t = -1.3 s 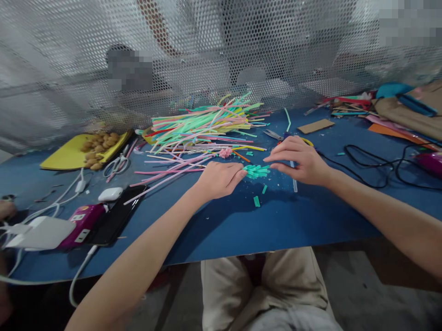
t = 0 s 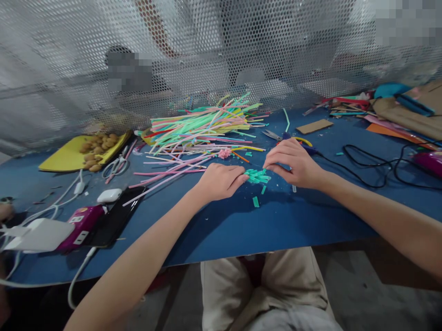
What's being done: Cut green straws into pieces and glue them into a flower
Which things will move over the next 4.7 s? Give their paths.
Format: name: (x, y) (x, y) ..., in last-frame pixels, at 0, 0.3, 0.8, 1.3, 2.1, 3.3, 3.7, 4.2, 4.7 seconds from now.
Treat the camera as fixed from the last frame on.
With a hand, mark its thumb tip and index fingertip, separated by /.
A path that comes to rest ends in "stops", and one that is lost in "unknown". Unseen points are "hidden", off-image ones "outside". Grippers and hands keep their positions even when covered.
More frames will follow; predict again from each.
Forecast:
green straw flower: (258, 176) (258, 175) (258, 176) (257, 172) (255, 168) (254, 164) (253, 162) (250, 154) (253, 155)
left hand: (247, 177)/(237, 181) (246, 177)/(237, 181) (247, 177)/(238, 181) (246, 176)/(239, 178) (244, 173)/(239, 173) (243, 170)/(239, 169) (240, 166)/(236, 172) (237, 164)/(235, 162) (240, 166)/(240, 170)
right hand: (269, 168)/(266, 168) (267, 167)/(263, 167) (265, 167)/(262, 169) (268, 167)/(266, 167) (270, 165)/(269, 166) (268, 163)/(267, 164) (275, 153)/(273, 156) (297, 127)/(293, 128) (268, 159)/(267, 159)

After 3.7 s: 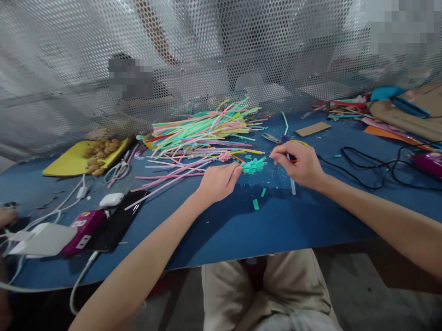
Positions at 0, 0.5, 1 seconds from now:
green straw flower: (253, 165) (250, 157) (253, 158)
left hand: (240, 169)/(237, 175) (238, 167)/(236, 166) (240, 169)/(240, 173)
right hand: (274, 156)/(272, 159) (295, 131)/(292, 132) (267, 162)/(266, 162)

